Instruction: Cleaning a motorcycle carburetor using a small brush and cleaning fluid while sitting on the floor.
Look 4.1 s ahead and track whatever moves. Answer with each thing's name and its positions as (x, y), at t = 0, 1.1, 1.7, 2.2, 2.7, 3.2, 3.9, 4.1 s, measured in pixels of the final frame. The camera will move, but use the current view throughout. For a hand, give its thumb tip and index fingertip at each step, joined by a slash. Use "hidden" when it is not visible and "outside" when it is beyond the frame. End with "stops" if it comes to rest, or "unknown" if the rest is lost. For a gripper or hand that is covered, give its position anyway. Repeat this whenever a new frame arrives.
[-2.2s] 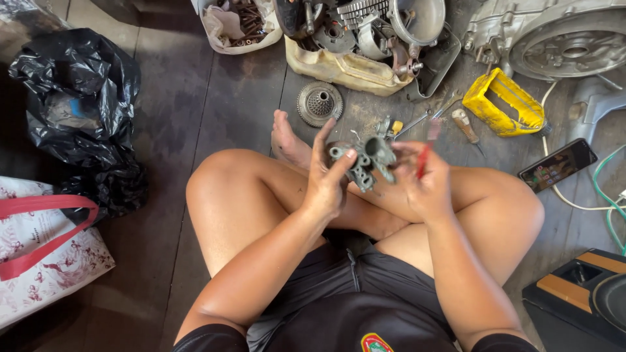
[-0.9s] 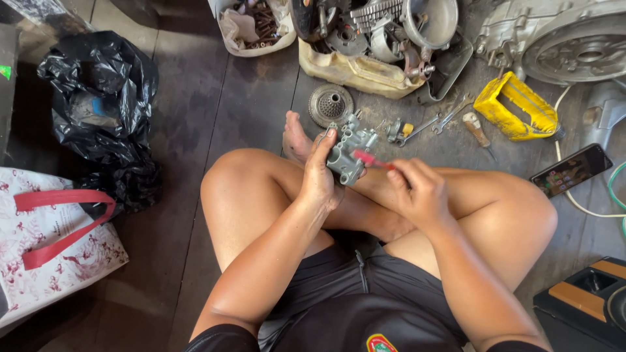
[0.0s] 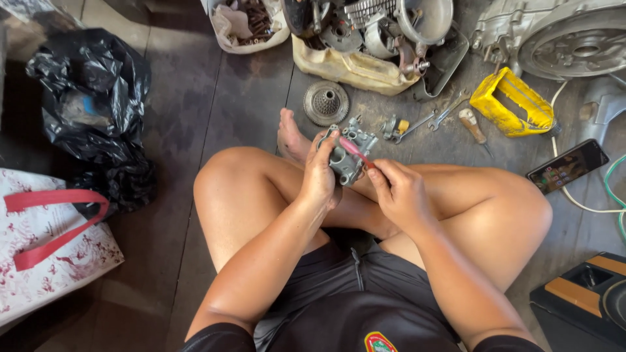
grey metal carburetor body: (349, 154) (338, 147) (336, 148) (338, 146) (338, 141) (335, 130) (341, 124) (340, 123)
red toothbrush: (364, 158) (379, 161) (380, 159) (381, 157) (390, 143) (393, 139) (364, 157) (377, 139)
left hand: (331, 127)/(333, 129) (321, 125)/(323, 126) (325, 125)/(327, 118) (320, 124)/(325, 119) (318, 118)/(321, 116) (321, 114)/(305, 102) (313, 101)/(315, 93) (309, 97)/(328, 96)
right hand: (372, 171)/(370, 168) (388, 168)/(385, 164) (386, 167)/(385, 160) (386, 171)/(386, 165) (392, 160)/(390, 154) (396, 154)/(393, 149) (376, 163)/(376, 156) (383, 155)/(383, 148)

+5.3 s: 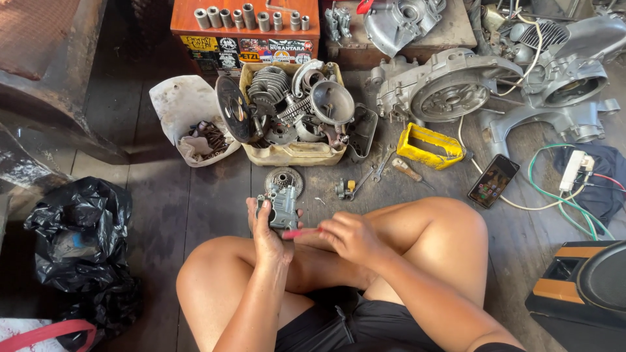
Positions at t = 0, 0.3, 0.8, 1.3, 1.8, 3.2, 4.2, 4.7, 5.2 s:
red toothbrush: (307, 232) (321, 210) (317, 206) (313, 228) (308, 226) (319, 202) (308, 232) (313, 231) (322, 213)
left hand: (262, 198)/(247, 195) (264, 201)/(248, 196) (261, 202)/(261, 198) (273, 202)/(271, 201) (273, 199)/(275, 198) (272, 210)/(268, 199) (254, 210)/(269, 201) (254, 211)/(261, 203) (268, 207)/(245, 203)
right hand: (321, 228)/(323, 224) (325, 221)/(326, 217) (321, 221)/(321, 217) (317, 226)/(321, 224) (315, 224)/(317, 223) (323, 217)/(324, 216) (318, 225)/(320, 221) (322, 225)/(323, 221) (329, 215)/(330, 209)

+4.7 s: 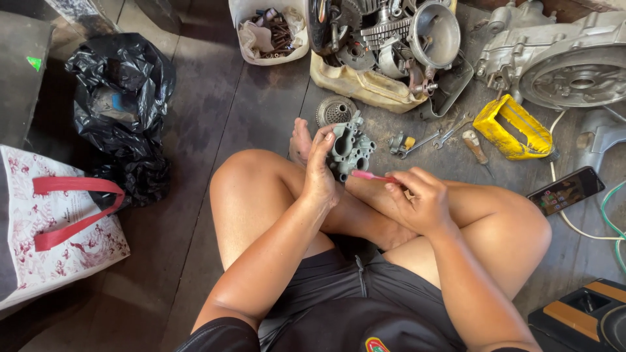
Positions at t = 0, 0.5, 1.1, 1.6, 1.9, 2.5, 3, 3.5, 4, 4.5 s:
grey metal carburetor body: (350, 149) (347, 147) (357, 161) (360, 169) (356, 158) (351, 154) (351, 153) (351, 153) (352, 152) (326, 144)
red toothbrush: (379, 178) (396, 163) (379, 180) (411, 160) (393, 166) (399, 159) (399, 165) (401, 168) (399, 163) (384, 159)
left hand: (328, 132)/(335, 125) (345, 134)/(317, 118) (369, 144)/(351, 129) (366, 145)/(361, 141) (365, 136)/(349, 131) (358, 135)/(336, 129) (348, 132)/(329, 125) (347, 130)/(328, 125) (346, 131)/(327, 125) (300, 121)/(301, 119)
right hand: (393, 176)/(395, 171) (404, 168)/(408, 162) (396, 173)/(400, 167) (424, 165)/(430, 158) (402, 174)/(407, 169) (411, 167)/(415, 162) (408, 172)/(413, 166) (399, 175)/(401, 173) (406, 170)/(410, 168) (390, 174)/(393, 175)

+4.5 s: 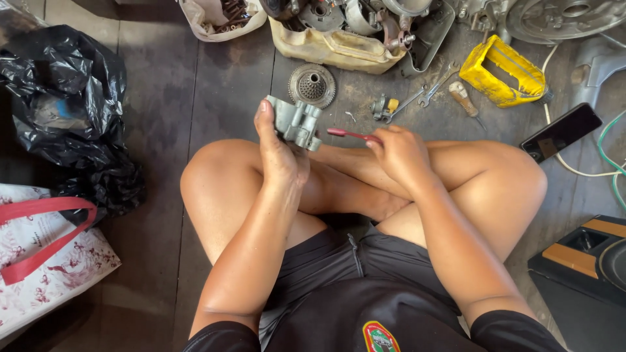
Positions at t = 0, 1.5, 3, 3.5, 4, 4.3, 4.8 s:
grey metal carburetor body: (295, 124) (306, 124) (346, 157) (347, 158) (352, 158) (357, 162) (363, 169)
red toothbrush: (357, 136) (305, 144) stops
carburetor cover with yellow float: (384, 107) (380, 104) (421, 128) (418, 108) (399, 124) (411, 138) (412, 155)
left hand: (261, 103)/(264, 100) (270, 109)/(285, 86) (323, 145)/(351, 124) (320, 146)/(349, 121) (329, 145)/(355, 124) (339, 149)/(364, 131) (358, 161)/(376, 139)
right hand: (370, 145)/(375, 145) (378, 105)/(377, 91) (449, 132)/(444, 98) (436, 123)/(405, 101) (449, 122)/(420, 132) (446, 130)/(408, 118) (443, 144)/(415, 134)

